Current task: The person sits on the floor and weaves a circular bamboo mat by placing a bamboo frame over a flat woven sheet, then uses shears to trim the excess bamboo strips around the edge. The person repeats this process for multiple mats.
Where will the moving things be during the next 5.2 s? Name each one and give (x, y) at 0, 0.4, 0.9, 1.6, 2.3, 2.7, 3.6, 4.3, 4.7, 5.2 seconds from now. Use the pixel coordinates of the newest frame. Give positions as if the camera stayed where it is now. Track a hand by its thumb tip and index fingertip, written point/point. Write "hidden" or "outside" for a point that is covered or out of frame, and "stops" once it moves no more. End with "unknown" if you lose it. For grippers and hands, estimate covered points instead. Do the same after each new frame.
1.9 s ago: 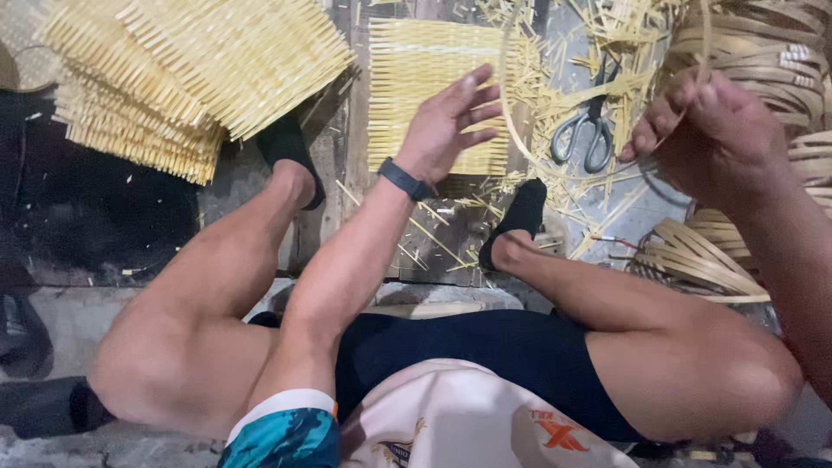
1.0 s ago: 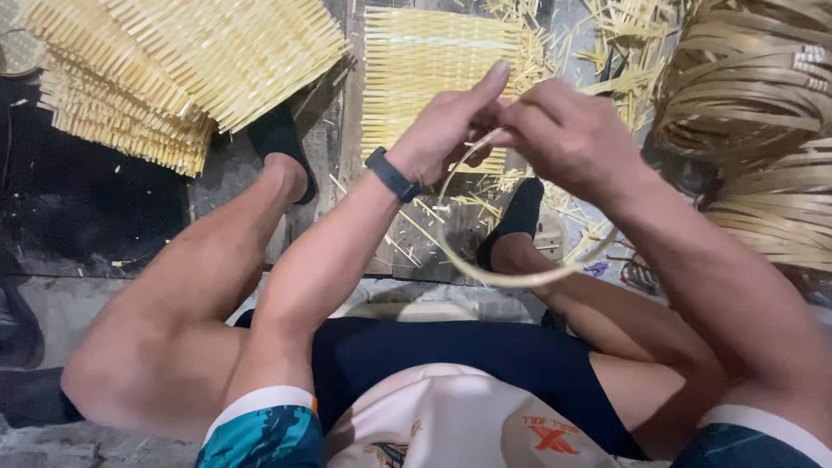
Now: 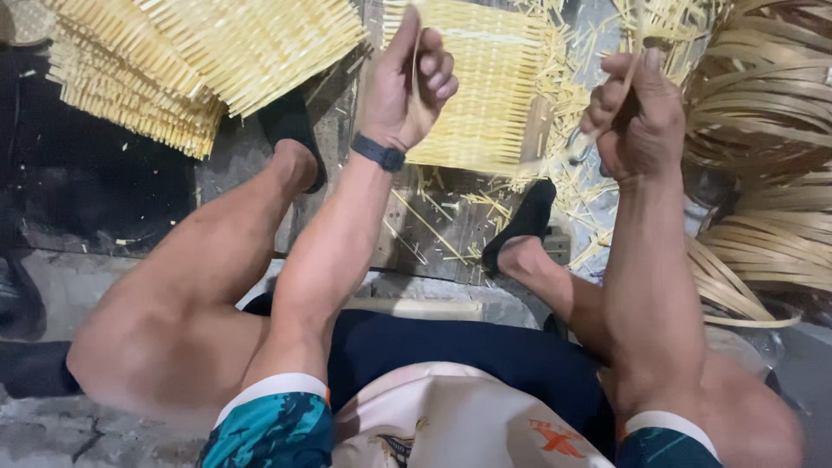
thin bamboo hoop: (523, 72) (500, 90) (515, 59) (481, 55) (458, 87) (450, 88) (440, 94) (467, 93) (465, 93) (450, 113)
woven bamboo sheet: (465, 85) (465, 85) (465, 85) (465, 85) (465, 85) (465, 85) (465, 85) (492, 82) (493, 83) (477, 111)
left hand: (404, 10)/(435, 41) (416, 1)/(414, 45) (390, 19)/(417, 52) (374, 31)/(387, 42) (392, 63)/(387, 59) (386, 75)/(381, 72) (378, 77)/(371, 71) (458, 14)/(455, 4) (459, 18)/(454, 12) (457, 19)/(445, 30)
right hand: (655, 56)/(607, 75) (617, 61)/(569, 98) (625, 64)/(592, 89) (551, 84)/(555, 71) (523, 82)/(528, 81) (516, 90)/(518, 92) (500, 94)/(507, 93) (414, 160)/(430, 102) (415, 159)/(429, 106) (478, 34)/(477, 45)

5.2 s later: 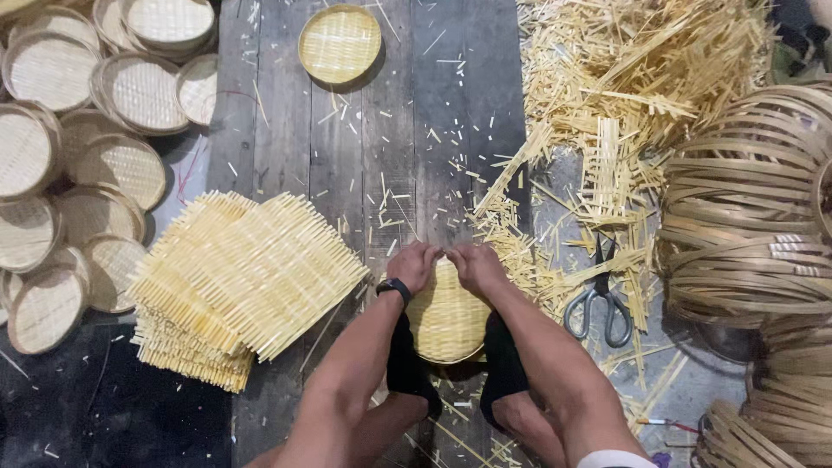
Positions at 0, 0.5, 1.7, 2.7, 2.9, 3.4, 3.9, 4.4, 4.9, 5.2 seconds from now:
thin bamboo hoop: (447, 309) (444, 307) (451, 314) (464, 314) (460, 333) (469, 323) (471, 312) (478, 336) (475, 326) (472, 316)
woven bamboo sheet: (447, 309) (445, 307) (444, 318) (456, 321) (454, 338) (473, 323) (473, 312) (479, 336) (477, 323) (474, 311)
round wooden mold with handle: hidden hidden hidden (464, 311) (461, 333) (467, 323) (470, 314) (478, 334) (476, 326) (473, 317)
large metal shears: (601, 289) (601, 289) (601, 289) (601, 289) (601, 289) (601, 289) (601, 289) (601, 289) (586, 301) (584, 339)
left hand: (436, 248)/(433, 254) (434, 248)/(427, 258) (416, 278)/(414, 284) (465, 346)/(465, 342) (437, 348)/(434, 341) (409, 334)/(409, 329) (397, 327)/(396, 320) (441, 336)/(434, 314) (492, 349)/(462, 296) (496, 341)/(458, 294)
right hand: (452, 254)/(456, 259) (465, 256)/(466, 266) (428, 265)/(432, 255) (545, 342)/(556, 299) (470, 365)/(476, 300) (448, 354)/(460, 295) (455, 348)/(468, 290) (490, 335)/(505, 297) (573, 339)/(600, 325) (568, 358)/(573, 358)

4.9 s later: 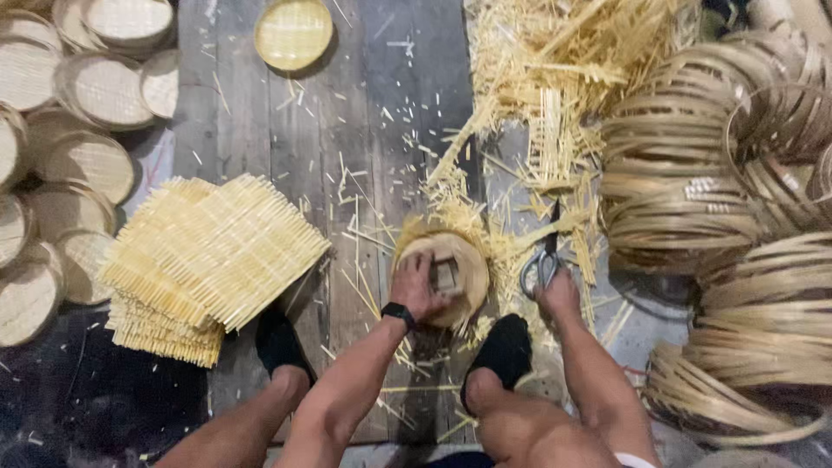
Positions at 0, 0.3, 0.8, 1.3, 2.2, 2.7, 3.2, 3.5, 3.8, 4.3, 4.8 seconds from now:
large metal shears: (549, 250) (545, 284) (489, 284) (522, 300) (523, 288) (502, 273) stops
left hand: (457, 296)/(428, 248) (461, 289)/(424, 246) (461, 289)/(429, 238) (464, 287)/(426, 239) (449, 309)/(446, 251) (463, 306)/(449, 255) (450, 314)/(463, 261) (436, 318)/(466, 274) (449, 299)/(442, 256) (455, 309)/(458, 274) (444, 323)/(460, 292)
right hand: (536, 285)/(561, 271) (530, 303)/(534, 302) (474, 300)/(482, 317) (515, 314)/(544, 307) (518, 292)/(538, 281) (511, 286)/(530, 274) (518, 283)/(531, 275) (516, 286)/(533, 273) (522, 287)/(531, 278) (513, 289)/(520, 274) (506, 288)/(523, 271)

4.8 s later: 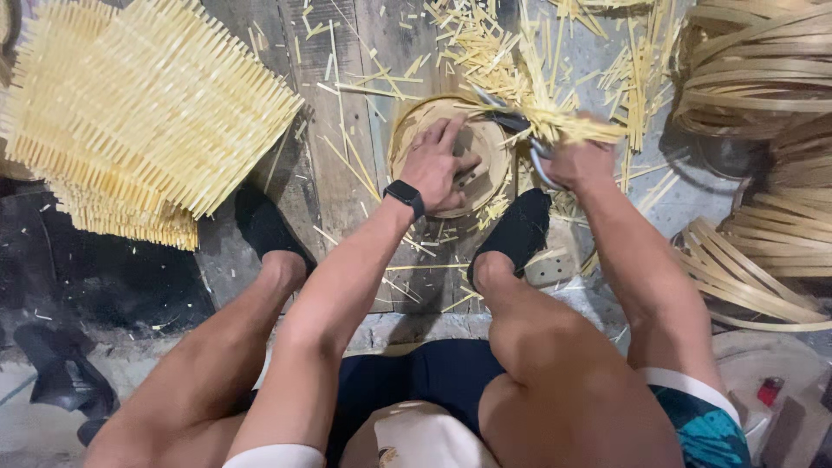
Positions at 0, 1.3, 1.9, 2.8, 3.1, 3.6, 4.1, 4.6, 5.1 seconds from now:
thin bamboo hoop: (450, 156) (448, 164) (449, 163) (450, 166) (453, 170) (457, 168) (460, 178) (461, 175) (469, 181)
woven bamboo sheet: (450, 155) (448, 164) (449, 163) (450, 166) (453, 170) (457, 168) (460, 178) (461, 175) (469, 181)
round wooden mold with handle: (450, 159) (449, 166) (452, 166) (451, 169) (454, 172) (457, 171) (457, 180) (458, 177) (465, 181)
large metal shears: (529, 131) (520, 137) (516, 138) (533, 131) (523, 139) (605, 102) stops
left hand: (455, 201)/(476, 162) (448, 215)/(481, 150) (487, 185)/(466, 136) (481, 191)/(483, 168) (464, 216)/(486, 185) (446, 120)/(435, 100) (448, 128)/(444, 121) (410, 150)/(407, 160) (415, 163)/(409, 176)
right hand: (534, 150)/(558, 125) (534, 157)/(560, 137) (545, 154)/(558, 136) (542, 150)/(558, 124) (546, 145)/(561, 133) (589, 141)/(633, 110) (507, 151)/(513, 153) (512, 175)/(521, 184) (518, 170)/(525, 179)

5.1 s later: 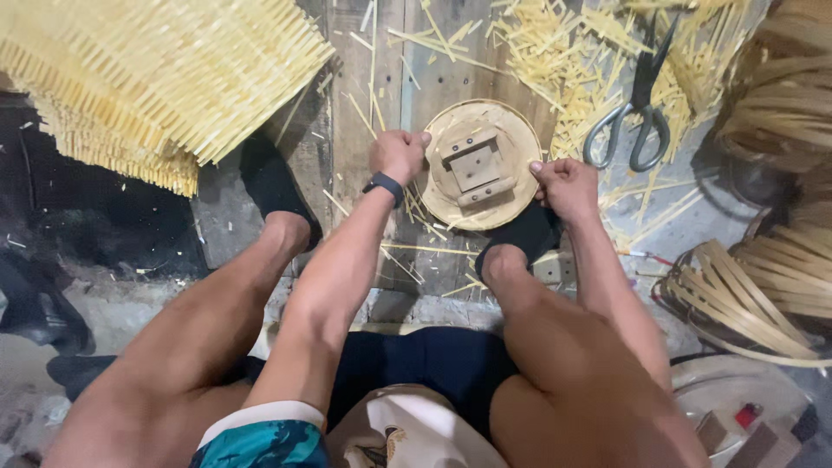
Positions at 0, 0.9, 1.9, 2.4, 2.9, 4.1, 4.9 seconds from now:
thin bamboo hoop: (480, 165) (471, 128) (497, 136) (442, 123) outside hidden hidden
woven bamboo sheet: (480, 165) (471, 128) (500, 133) (442, 123) outside hidden hidden
round wooden mold with handle: (478, 165) (465, 132) (502, 191) (502, 183) (544, 168) (445, 129) (441, 142)
woven bamboo sheet: (198, 45) (198, 45) (198, 45) (198, 45) (198, 45) (173, 35) (344, 12)
left hand: (426, 138)/(416, 151) (439, 166)/(444, 168) (503, 161)/(496, 128) (402, 87)/(401, 86) (381, 58)/(387, 58) (237, 106)/(209, 76) (346, 126)/(355, 105)
right hand: (533, 162)/(538, 172) (514, 159)/(513, 165) (486, 176)/(527, 125) (528, 206)/(546, 152) (549, 205)/(577, 155) (511, 159)/(500, 171) (580, 135)/(540, 135)

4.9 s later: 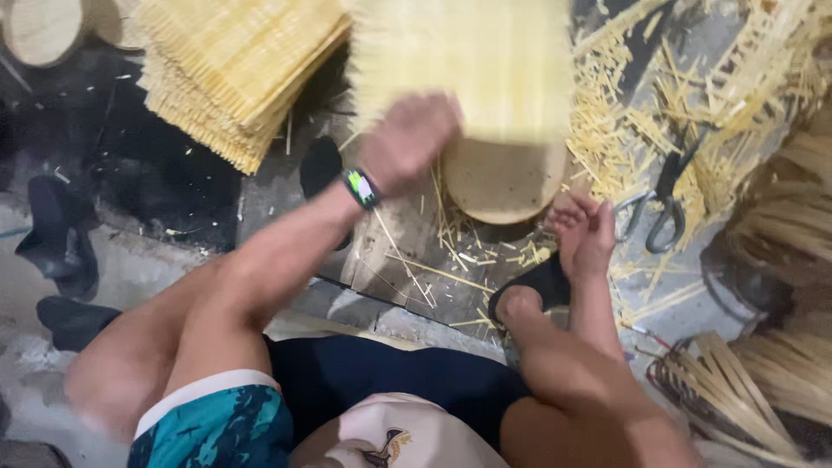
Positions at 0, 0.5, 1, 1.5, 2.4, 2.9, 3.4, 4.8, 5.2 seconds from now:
woven bamboo sheet: (462, 52) (524, 167) (521, 175) (525, 169) (516, 164) (524, 164) (536, 167) stops
woven bamboo sheet: hidden (525, 55) (509, 22) (256, 23) (223, 163) stops
left hand: (430, 137)/(447, 121) (473, 194)/(474, 177) (466, 66)/(421, 45) (313, 63)/(314, 79) (449, 164)/(449, 153) (447, 164)/(439, 160) (445, 128)/(423, 97) (533, 195)/(544, 269) (543, 185)/(540, 251)
right hand: (610, 204)/(575, 196) (565, 204)/(582, 190) (555, 223)/(562, 210) (560, 212)/(567, 208) (558, 201)/(571, 194) outside outside (541, 255)/(545, 250) (525, 256)/(530, 252)

